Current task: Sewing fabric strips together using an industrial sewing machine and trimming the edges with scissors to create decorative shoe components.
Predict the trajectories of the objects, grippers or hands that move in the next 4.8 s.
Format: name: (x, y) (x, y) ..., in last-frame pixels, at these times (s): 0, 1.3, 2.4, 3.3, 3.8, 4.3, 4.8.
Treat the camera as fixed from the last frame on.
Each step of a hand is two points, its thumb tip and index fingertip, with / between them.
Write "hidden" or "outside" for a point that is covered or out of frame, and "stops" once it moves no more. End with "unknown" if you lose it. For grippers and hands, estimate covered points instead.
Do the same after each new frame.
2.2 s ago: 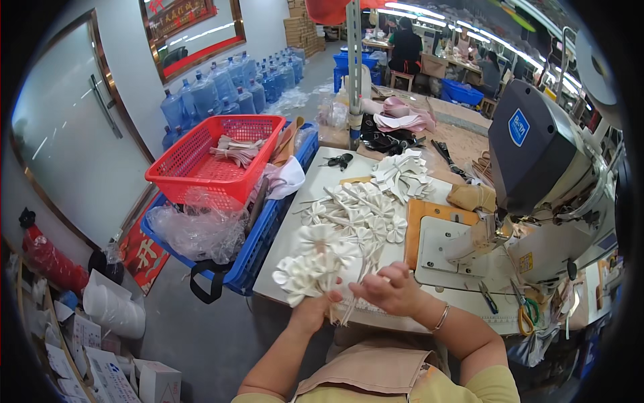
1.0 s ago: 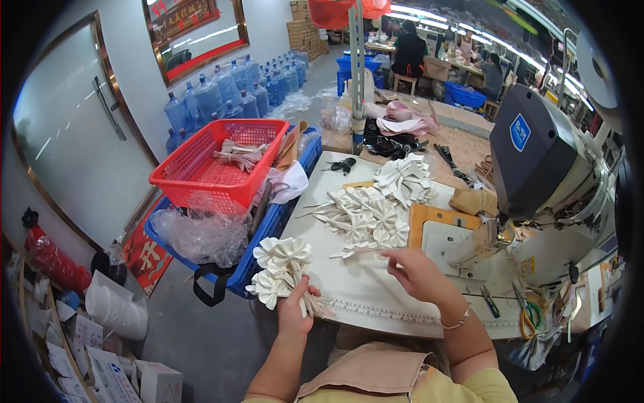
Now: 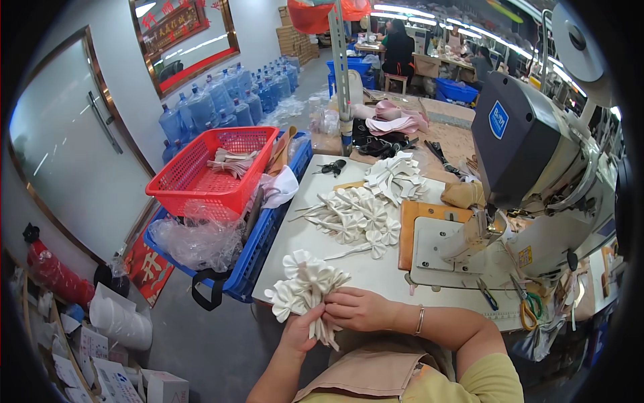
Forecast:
bunch of white fabric flowers: (305, 287) (307, 282) (277, 280) (286, 278) (306, 275) (284, 276) (279, 264)
left hand: (318, 305)/(317, 287) (321, 305)/(321, 286) (304, 294)/(298, 276) (305, 297)/(296, 279) (326, 297)/(320, 278) (304, 297)/(297, 282) (300, 280)/(291, 262)
right hand: (340, 318)/(326, 315) (337, 308)/(323, 300) (376, 233)/(372, 230) (366, 223)/(365, 218) (341, 290)/(334, 286) (371, 236)/(367, 230) (376, 242)/(372, 241)

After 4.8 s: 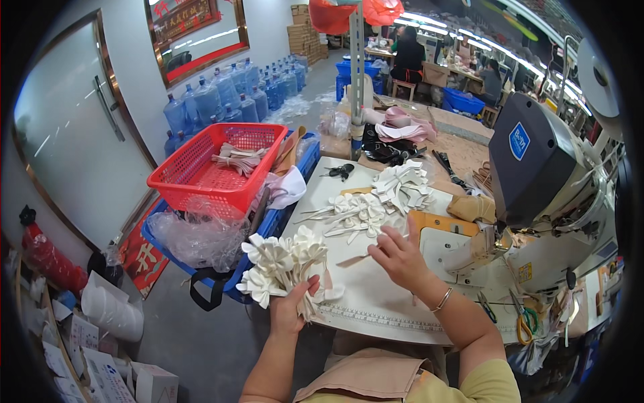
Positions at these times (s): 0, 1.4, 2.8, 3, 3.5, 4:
bunch of white fabric flowers: (284, 267) (254, 280) (264, 280) (272, 277) (270, 277) (368, 254)
left hand: (304, 284)/(296, 265) (276, 301)/(263, 284) (290, 298)/(278, 284) (296, 295)/(284, 281) (296, 296)/(286, 283) (337, 276)/(332, 235)
right hand: (383, 251)/(380, 249) (354, 254)/(348, 249) (378, 240)/(379, 232) (375, 244)/(368, 234) (367, 249)/(358, 238) (429, 292)/(423, 283)

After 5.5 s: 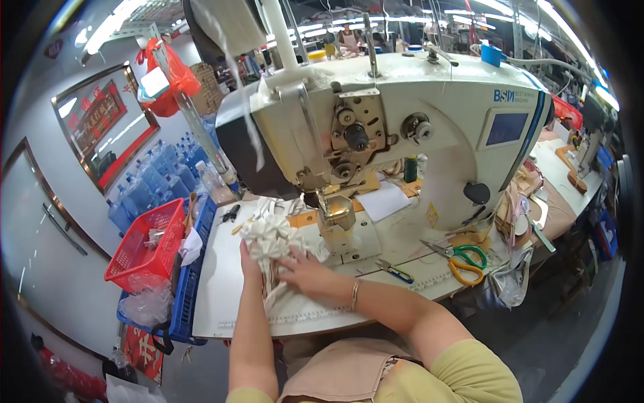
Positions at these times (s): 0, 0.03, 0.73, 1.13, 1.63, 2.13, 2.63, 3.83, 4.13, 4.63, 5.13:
scissors with green and yellow handles: (455, 259) (455, 259) (452, 255) (419, 291) (314, 296) (328, 293) (347, 321) (355, 320) (367, 294) (354, 298) (329, 298)
white fabric flower with strap: hidden hidden hidden (292, 271) (304, 316) (311, 308) (287, 309) (298, 318) (231, 298) (224, 283) (224, 283)
white fabric flower with strap: hidden hidden hidden hidden hidden hidden (300, 282) (300, 282) (300, 282) (299, 290) (306, 312)
left hand: (250, 245)/(249, 239) (249, 244)/(248, 238) (279, 287)/(277, 283) (288, 283)/(282, 279) (307, 327)/(308, 310) (317, 324)/(319, 309) (291, 314)/(293, 312) (305, 325)/(305, 323) (236, 308)/(233, 308) (304, 304)/(299, 300) (315, 323)/(313, 316)
right hand: (291, 288)/(275, 277) (291, 283)/(275, 272) (468, 267)/(468, 252) (407, 295)/(419, 283) (311, 309)/(308, 309) (324, 312)/(329, 297) (361, 349)/(361, 311) (369, 336)/(363, 308) (376, 313)/(375, 286) (359, 316)/(362, 294) (323, 307)/(328, 295)

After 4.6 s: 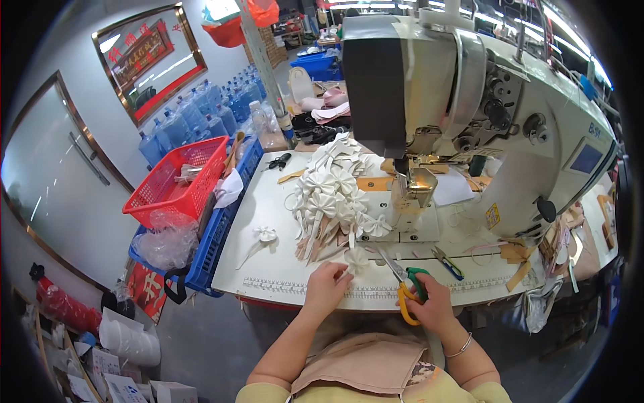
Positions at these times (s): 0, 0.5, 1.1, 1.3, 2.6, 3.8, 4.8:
scissors with green and yellow handles: (406, 282) (381, 276) (400, 298) (400, 297) (400, 302) (402, 293) (416, 280)
white fabric flower with strap: (355, 260) (364, 288) (347, 281) (350, 282) (347, 288) (335, 269) (262, 250)
left hand: (350, 275)/(345, 269) (364, 301)/(365, 292) (351, 291)/(351, 287) (353, 295)/(354, 291) (351, 301)/(351, 295) (336, 292)/(337, 284) (380, 259)/(365, 249)
right hand: (405, 303)/(415, 280) (374, 285)/(380, 272) (408, 322)/(413, 292) (410, 321)/(415, 292) (405, 321)/(412, 293) (397, 317)/(409, 291) (402, 287)/(416, 274)

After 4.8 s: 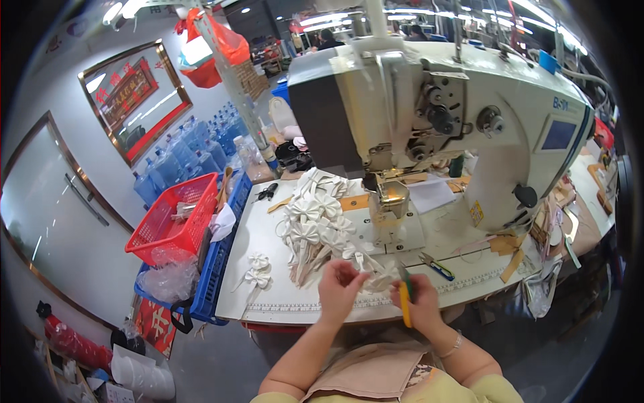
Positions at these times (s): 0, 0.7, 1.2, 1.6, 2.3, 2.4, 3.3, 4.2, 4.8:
scissors with green and yellow handles: (404, 287) (368, 260) (382, 270) (382, 305) (383, 311) (381, 312) (416, 289) (395, 280) (379, 282)
white fabric flower with strap: (358, 257) (337, 279) (313, 289) (312, 302) (317, 301) (317, 300) (246, 279) stops
white fabric flower with strap: hidden hidden (364, 275) (364, 275) (364, 275) (364, 275) (364, 275) (364, 293) (364, 312)
left hand: (365, 273)/(350, 266) (337, 288)/(341, 274) (318, 295)/(309, 284) (321, 306)/(309, 300) (328, 307)/(319, 299) (327, 306)/(320, 297) (336, 277)/(339, 263) (368, 300)/(360, 282) (369, 319)/(361, 307)
right hand: (391, 296)/(404, 282) (367, 272)/(371, 253) (375, 290)/(382, 267) (384, 327)/(385, 300) (384, 335)/(387, 311) (382, 336)/(385, 312) (406, 308)/(415, 290) (377, 295)/(389, 282) (368, 299)/(376, 289)

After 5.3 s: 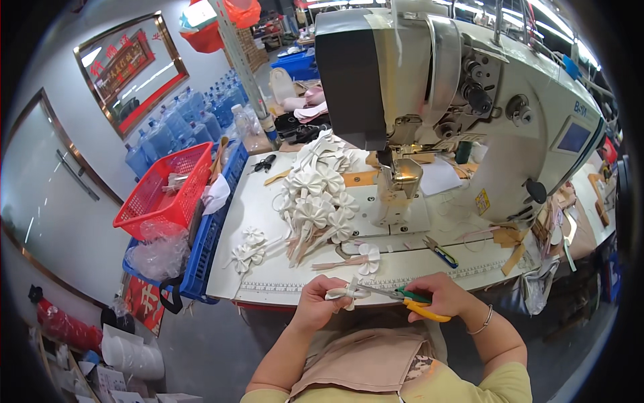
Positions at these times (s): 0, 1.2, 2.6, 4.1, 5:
bunch of white fabric flowers: (314, 207) (314, 207) (315, 198) (311, 184) (311, 184)
scissors with green and yellow handles: (404, 297) (401, 295) (384, 254) (360, 244) (354, 250)
white fabric flower with strap: (343, 294) (341, 293) (240, 257) stops
white fabric flower with strap: (368, 259) (368, 259) hidden (330, 254) (278, 260)
left hand: (349, 301)/(339, 292) (350, 295)/(341, 289) (331, 243)/(295, 189) (338, 266)/(337, 253) (287, 264)/(278, 258)
right hand: (409, 322)/(408, 294) (400, 320)/(414, 292) (384, 261)/(392, 246) (342, 253)/(353, 242) (361, 276)/(357, 261)

